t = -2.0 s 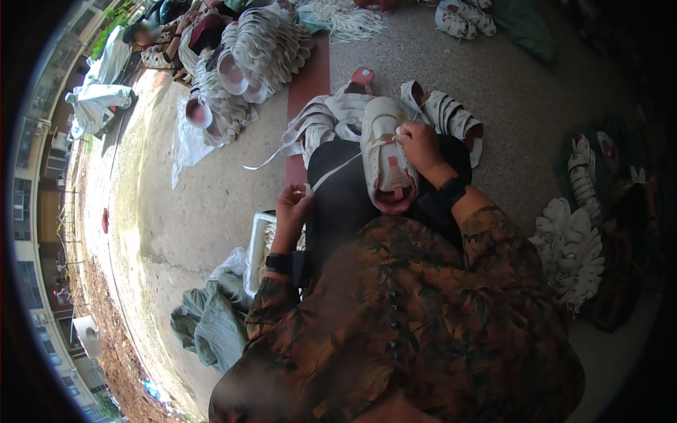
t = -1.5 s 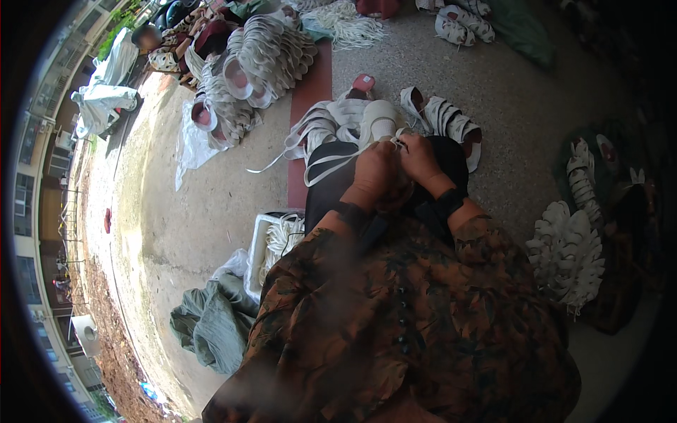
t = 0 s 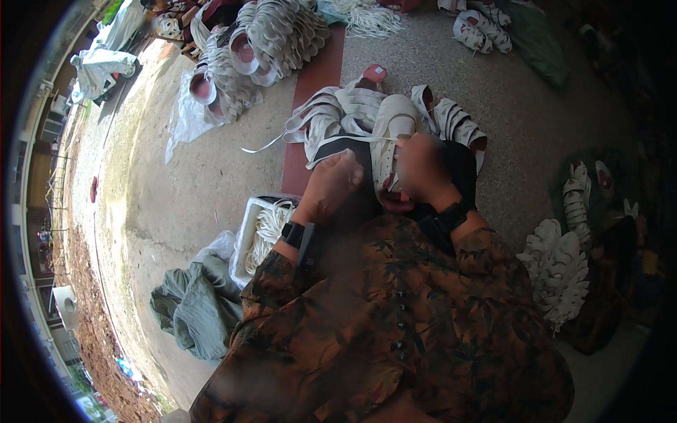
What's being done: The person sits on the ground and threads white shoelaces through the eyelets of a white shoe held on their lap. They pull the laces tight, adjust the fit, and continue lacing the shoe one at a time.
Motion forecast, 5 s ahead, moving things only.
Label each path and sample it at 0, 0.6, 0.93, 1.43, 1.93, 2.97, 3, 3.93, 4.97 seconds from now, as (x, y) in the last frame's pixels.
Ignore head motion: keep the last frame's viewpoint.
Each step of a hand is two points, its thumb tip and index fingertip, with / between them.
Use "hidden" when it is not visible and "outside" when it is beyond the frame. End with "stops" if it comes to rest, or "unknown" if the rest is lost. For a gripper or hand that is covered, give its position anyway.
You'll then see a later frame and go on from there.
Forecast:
white sneaker with pink lining: (394, 150) (395, 150) (397, 141) (395, 136) (394, 138) (401, 149) stops
flat white shoelace: (365, 139) (389, 140) (397, 141) (395, 136) (395, 137) (413, 149) (413, 150) (402, 146) (412, 149)
left hand: (352, 154)/(356, 166) (385, 137)/(386, 136) (391, 142)/(383, 140) (389, 154)/(383, 151) (383, 149)/(379, 150) (400, 170)/(394, 164) (400, 166)/(394, 162) (407, 148)/(405, 145) (405, 187)/(407, 174)
right hand: (399, 157)/(398, 144) (394, 156)/(397, 144) (394, 156)/(396, 147) (399, 147)/(393, 144) (389, 150)/(393, 149) (477, 131)/(471, 128) (467, 129)/(462, 125) (412, 154)/(408, 158) (453, 64)/(454, 82)

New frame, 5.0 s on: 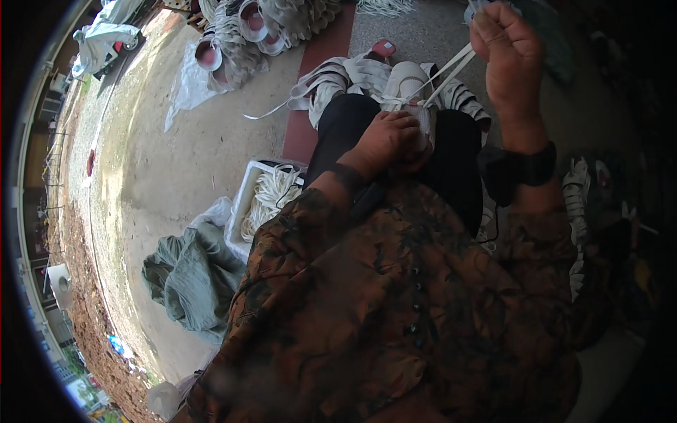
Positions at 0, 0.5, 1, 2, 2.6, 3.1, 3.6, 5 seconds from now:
flat white shoelace: (428, 97) (446, 99) (449, 102) (446, 102) (457, 94) (418, 126) (402, 113) (404, 115)
left hand: (414, 150)/(417, 137) (401, 105)/(396, 98) (405, 102)/(404, 98) (393, 85)/(391, 86) (373, 72)/(375, 73) (422, 184)/(431, 175) (331, 119)/(330, 119) (368, 88)/(368, 94)

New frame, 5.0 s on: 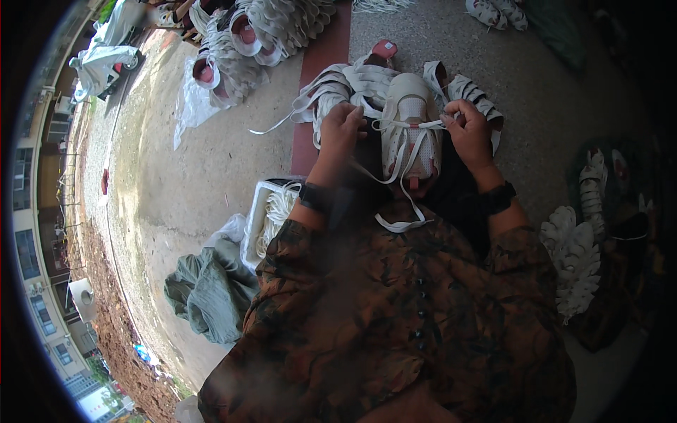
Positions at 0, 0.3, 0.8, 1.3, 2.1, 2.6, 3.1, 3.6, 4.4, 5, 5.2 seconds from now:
flat white shoelace: (406, 127) (392, 160) (405, 132) (391, 139) (411, 132) (408, 144) (407, 114) (413, 110) (411, 119) (408, 115) (406, 114)
left hand: (362, 109)/(363, 114) (350, 123)/(350, 124) (396, 150)/(399, 140) (381, 141)/(385, 145) (255, 170)/(268, 187) (271, 192)/(264, 183) (394, 124)/(389, 108) (396, 115)/(394, 103) (398, 137)/(391, 116) (263, 179)/(264, 176) (234, 214)/(235, 214)
right hand: (441, 121)/(441, 118) (412, 156)/(405, 145) (414, 164)/(409, 158) (408, 166)/(403, 156) (545, 161)/(543, 165) (527, 168)/(532, 158) (426, 127)/(428, 117) (436, 106)/(441, 104) (435, 132)/(432, 119) (547, 154)/(548, 156) (580, 185)/(581, 188)

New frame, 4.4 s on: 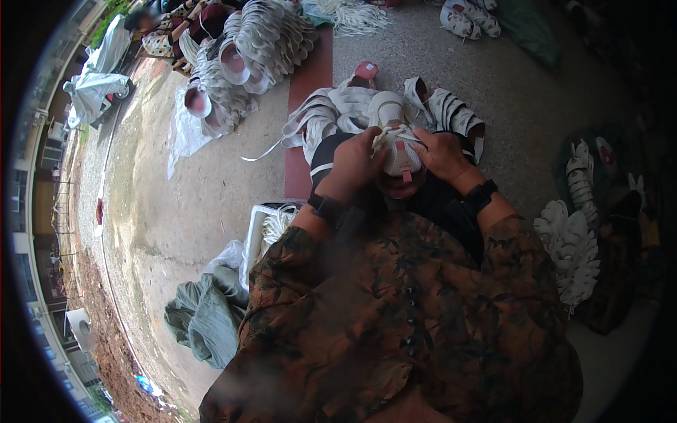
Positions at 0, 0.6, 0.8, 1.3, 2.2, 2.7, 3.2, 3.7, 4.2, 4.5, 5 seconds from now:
flat white shoelace: (396, 134) (392, 131) (391, 130) (394, 128) (393, 134) (392, 133) (389, 131) (361, 132) (371, 131) (377, 129) (393, 130)
left hand: (384, 151)/(376, 131) (258, 201)/(259, 199) (231, 238)/(232, 238) (261, 235)/(260, 238) (375, 135)/(376, 139) (374, 143)/(375, 146) (383, 142)/(384, 144) (406, 139)/(398, 141) (377, 166)/(372, 164) (363, 147)/(364, 153) (383, 137)/(378, 138)
right hand: (418, 143)/(414, 131) (528, 151)/(529, 152) (564, 175)/(566, 178) (549, 199)/(552, 202) (414, 129)/(422, 132) (413, 127)/(422, 132) (408, 126)/(412, 128) (410, 133)/(410, 133) (409, 133)/(410, 134) (393, 144)/(394, 139) (393, 148)/(392, 138)

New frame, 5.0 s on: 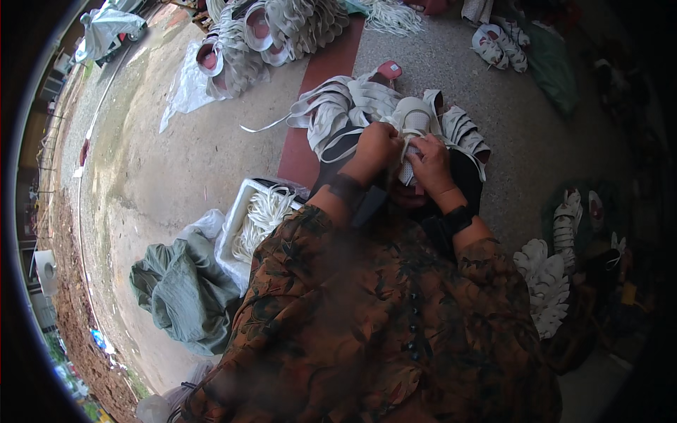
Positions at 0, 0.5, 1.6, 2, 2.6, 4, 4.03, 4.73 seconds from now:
flat white shoelace: (407, 135) (392, 127) (426, 136) (418, 146) stops
left hand: (400, 141)/(394, 140) (404, 147)/(395, 143) (409, 163)/(404, 157) (269, 152)/(269, 154) (374, 141)/(372, 141) (408, 138)/(401, 139) (408, 137)/(401, 139) (397, 133)/(386, 132)
right hand: (409, 154)/(410, 144) (408, 146)/(410, 141) (475, 125)/(472, 130) (545, 192)/(545, 199) (443, 145)/(445, 139) (435, 134)/(432, 144) (435, 134)/(432, 145) (434, 146)/(437, 153)

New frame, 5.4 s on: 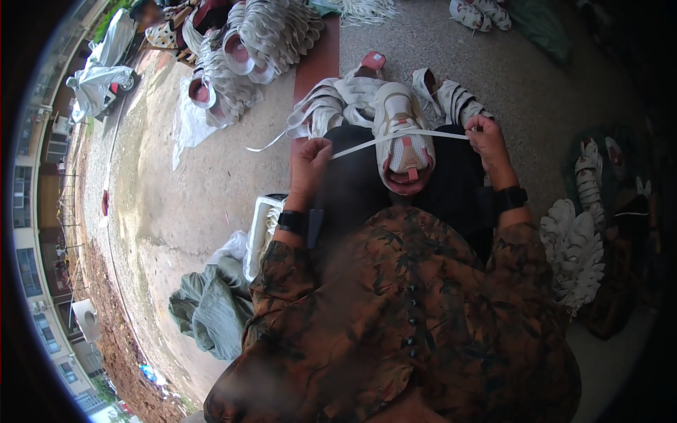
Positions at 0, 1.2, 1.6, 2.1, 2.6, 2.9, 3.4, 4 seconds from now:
flat white shoelace: (402, 132) (419, 148) (421, 159) (408, 134) (402, 130) (402, 127) (402, 132) (394, 129)
left hand: (331, 148)/(332, 147) (413, 138)/(416, 142) (409, 137)/(400, 132) (262, 131)/(262, 138) (354, 150)/(356, 137) (380, 132)/(380, 131) (327, 156)/(329, 153) (246, 248)/(245, 249)
right hand: (466, 132)/(466, 127) (456, 167)/(461, 172) (452, 179)/(455, 183) (500, 148)/(502, 153) (432, 140)/(426, 126) (424, 123)/(422, 119) (463, 133)/(464, 133) (557, 191)/(557, 189)

